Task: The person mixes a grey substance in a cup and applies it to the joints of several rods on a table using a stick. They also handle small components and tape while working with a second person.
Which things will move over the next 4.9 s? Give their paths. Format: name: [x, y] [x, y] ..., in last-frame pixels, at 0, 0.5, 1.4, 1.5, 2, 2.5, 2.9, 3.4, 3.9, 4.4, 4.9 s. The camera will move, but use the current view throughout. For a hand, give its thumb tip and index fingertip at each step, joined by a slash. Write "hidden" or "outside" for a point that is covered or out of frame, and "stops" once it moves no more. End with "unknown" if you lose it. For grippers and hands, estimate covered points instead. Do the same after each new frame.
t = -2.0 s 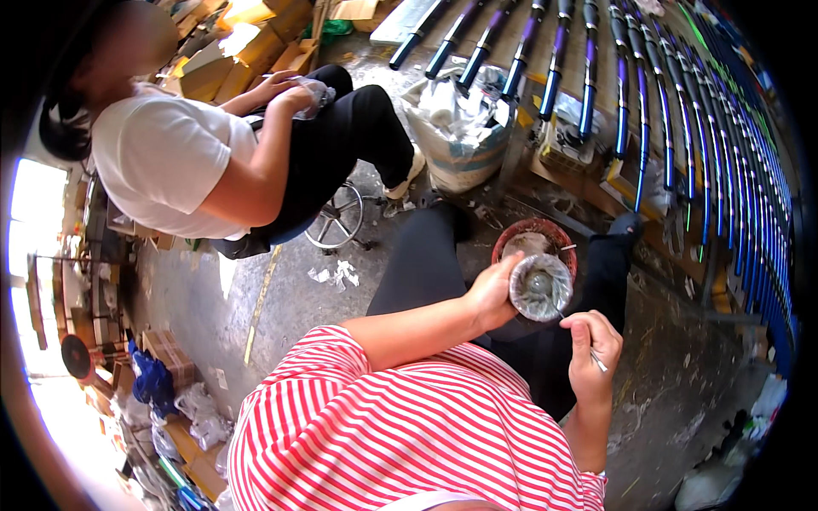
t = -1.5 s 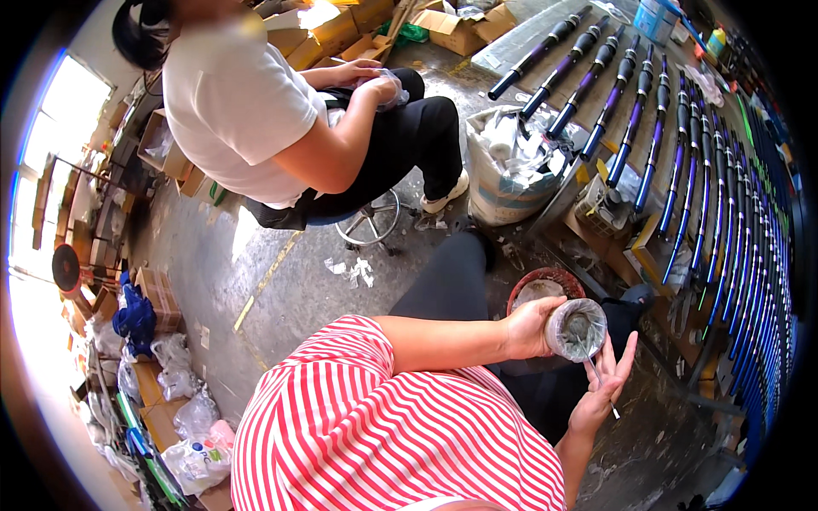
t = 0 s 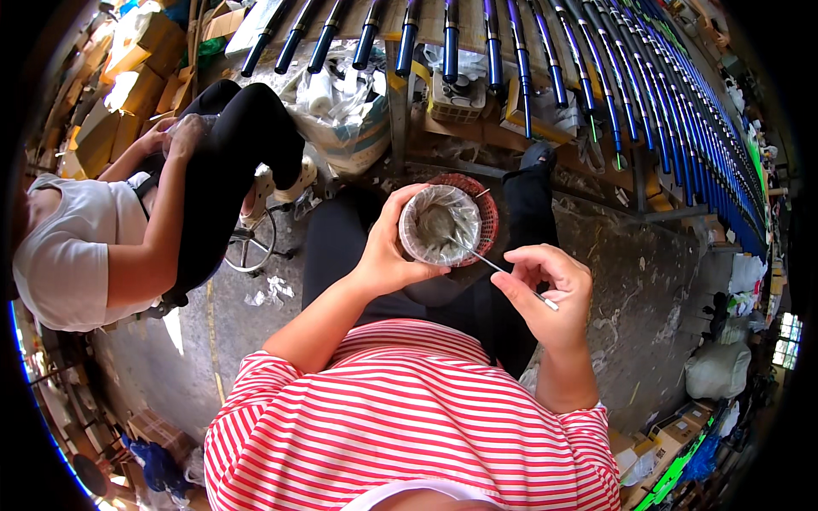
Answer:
plastic-lined mixing cup: [440, 226] [436, 231] [430, 224] [432, 228] [427, 222] [433, 224] [422, 220] [429, 221] [441, 229] [456, 215] [563, 89]
thin applicator stick: [501, 271] [489, 265] [455, 274] [483, 257] [476, 264] [450, 260] [466, 264] [488, 258] [492, 268] [514, 247] [612, 173]
left hand: [446, 271]/[426, 188] [447, 259]/[418, 190] [449, 249]/[406, 192] [452, 253]/[407, 196] [449, 247]/[394, 191] [451, 246]/[403, 191] [444, 246]/[399, 189] [446, 251]/[404, 185] [454, 265]/[414, 190] [463, 255]/[432, 168] [551, 144]/[542, 40]
right hand: [495, 276]/[510, 254] [511, 277]/[513, 272] [480, 288]/[479, 276] [494, 273]/[492, 262] [494, 278]/[496, 270] [470, 284]/[469, 274] [488, 272]/[490, 268] [502, 271]/[511, 266] [513, 281]/[524, 286] [541, 267]/[556, 270] [620, 197]/[630, 200]

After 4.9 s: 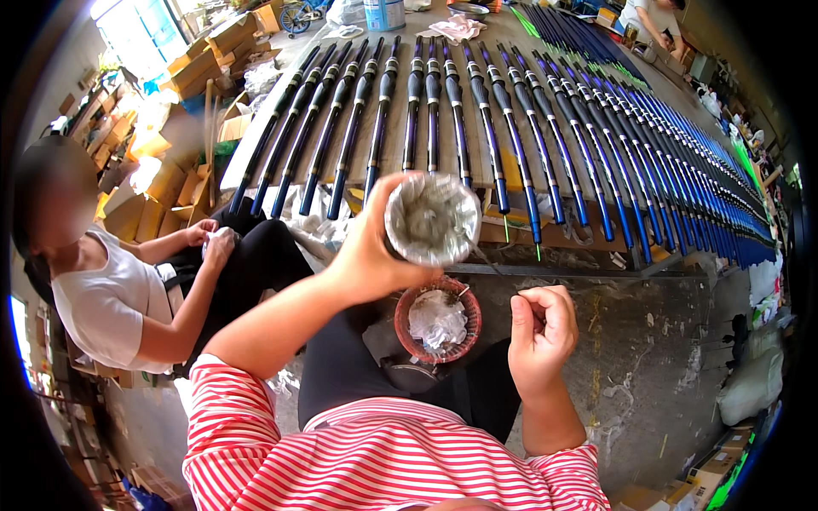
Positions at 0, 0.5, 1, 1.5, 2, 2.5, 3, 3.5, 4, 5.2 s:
plastic-lined mixing cup: [432, 220] [426, 131] stops
thin applicator stick: [502, 277] [512, 230] [357, 272] [298, 256] [289, 238] [286, 242] [287, 242] [289, 242] [289, 241] [378, 269]
blue and black fishing rod: [271, 125] [271, 125] [271, 125] [280, 142] [281, 146] [275, 150] [273, 150] [269, 150] [267, 151] [257, 147]
left hand: [435, 267]/[416, 176] [417, 162]/[401, 106] [188, 186]/[198, 194] [235, 195]/[255, 197] [247, 195]/[259, 200] [243, 198]/[259, 201] [244, 198]/[261, 197] [244, 200]/[261, 196] [245, 196]/[265, 193] [264, 232]/[278, 233]
right hand: [515, 298]/[525, 298] [529, 252]/[530, 257] [374, 278]/[380, 283] [309, 261]/[315, 264] [296, 240]/[302, 244] [292, 244]/[298, 247] [294, 245]/[300, 246] [296, 245]/[301, 245] [296, 245]/[301, 243] [390, 274]/[393, 272]

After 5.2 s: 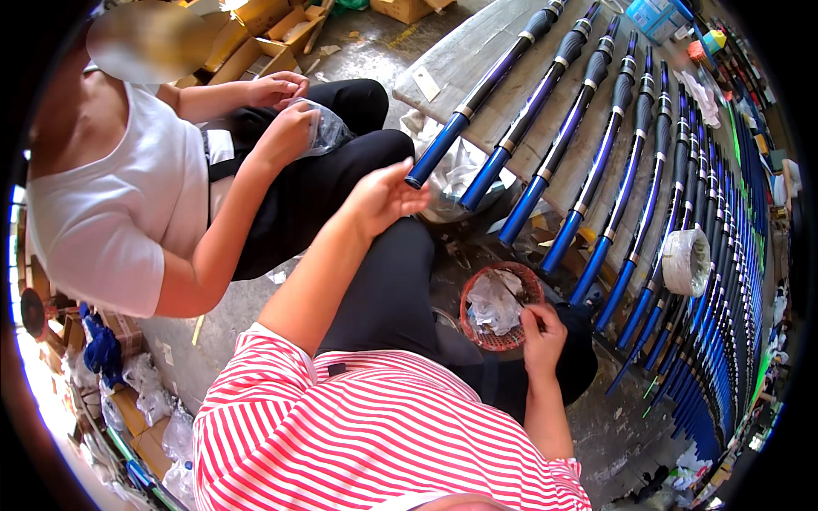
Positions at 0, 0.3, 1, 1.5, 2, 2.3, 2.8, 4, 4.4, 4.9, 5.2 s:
thin applicator stick: [514, 296] [534, 315] stops
left hand: [409, 167]/[426, 179] [400, 256]/[387, 231] [422, 257]/[412, 234] stops
right hand: [524, 313]/[526, 311] [542, 321]/[541, 320] stops

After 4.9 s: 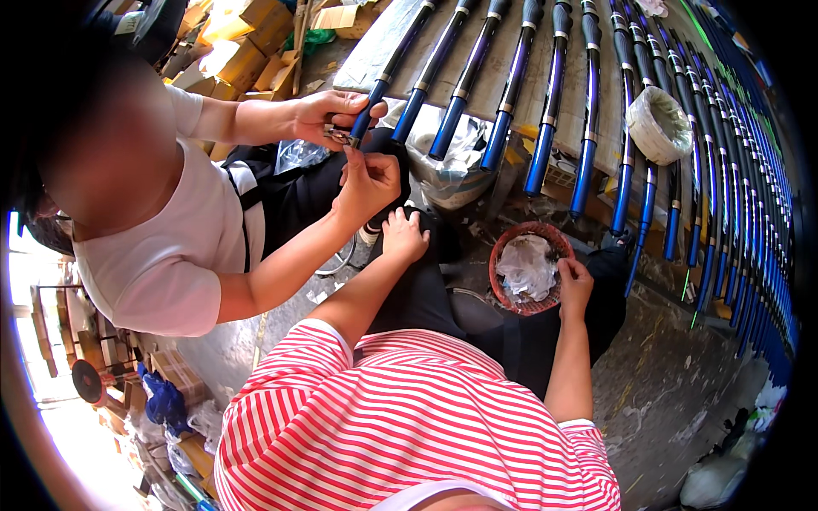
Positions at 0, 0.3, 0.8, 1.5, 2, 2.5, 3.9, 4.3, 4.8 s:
thin applicator stick: [552, 257] [553, 257] [553, 256] [524, 255] [471, 204] [462, 194] [460, 195] [463, 198] [479, 211]
left hand: [426, 232]/[414, 215] [427, 232]/[415, 217] [430, 232]/[418, 214] [419, 143]/[437, 147] [397, 100]/[433, 108] [402, 114]/[435, 119] [405, 112]/[445, 112] stops
right hand: [560, 261]/[562, 261] [561, 261]/[562, 260] [561, 261]/[563, 261] [533, 273]/[534, 270] [488, 217]/[485, 223] [476, 207]/[475, 207] [476, 211]/[477, 209] [476, 211]/[479, 210] [493, 227]/[495, 225]

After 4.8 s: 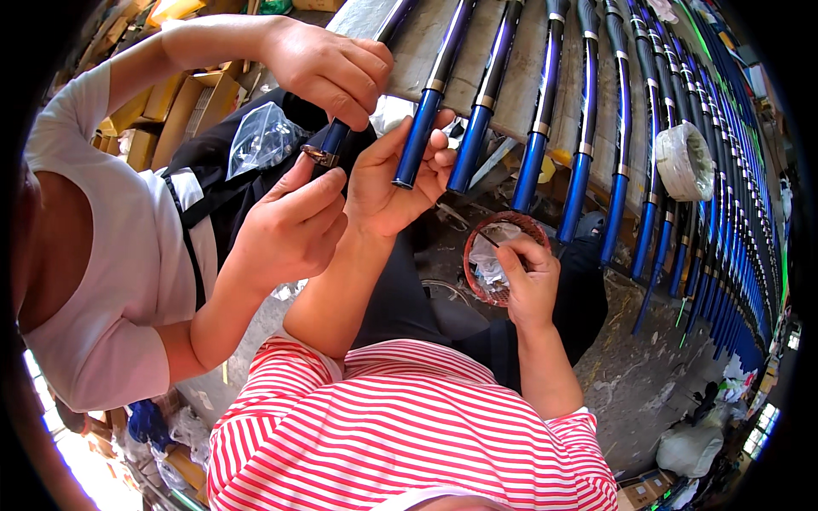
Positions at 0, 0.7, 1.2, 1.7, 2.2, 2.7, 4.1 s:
thin applicator stick: [481, 233] [492, 228] [493, 229] [493, 228] [492, 227] [490, 227] [526, 243]
left hand: [402, 116]/[446, 116] [443, 125]/[482, 145] [440, 127]/[493, 140] [443, 128]/[491, 136] [445, 130]/[491, 136] [446, 128]/[496, 133] [495, 155]/[535, 166]
right hand: [496, 251]/[498, 248] [512, 246]/[512, 242] [512, 246]/[512, 242] [513, 247]/[511, 244] [511, 246]/[511, 241] [510, 247]/[511, 241] [540, 262]/[540, 262]

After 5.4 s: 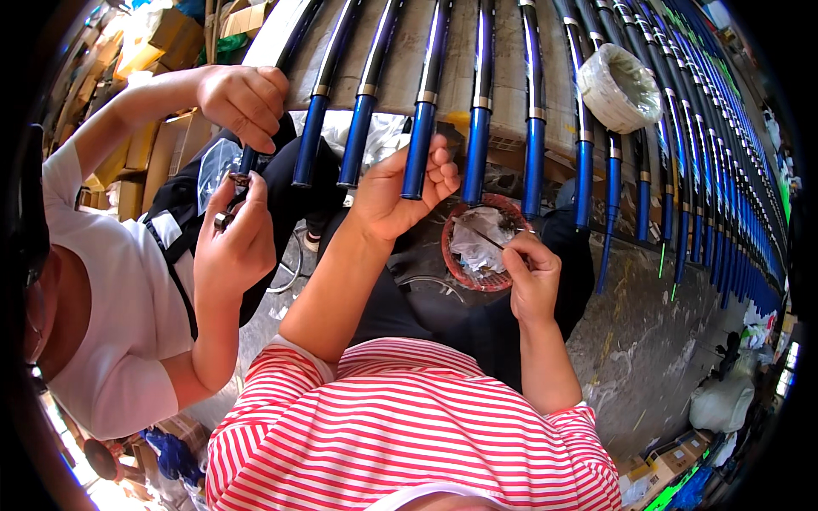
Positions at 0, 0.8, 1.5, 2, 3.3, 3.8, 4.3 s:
thin applicator stick: [491, 241] [500, 225] [499, 226] [499, 226] [531, 231] stops
left hand: [412, 141]/[444, 139] [448, 135]/[491, 141] [452, 137]/[495, 134] [445, 136]/[493, 135] [492, 144]/[538, 152] [496, 146]/[541, 148] [499, 145]/[543, 144]
right hand: [502, 254]/[504, 251] [515, 242]/[517, 240] [514, 243]/[516, 241] [513, 244]/[516, 240] [546, 243]/[540, 242] stops

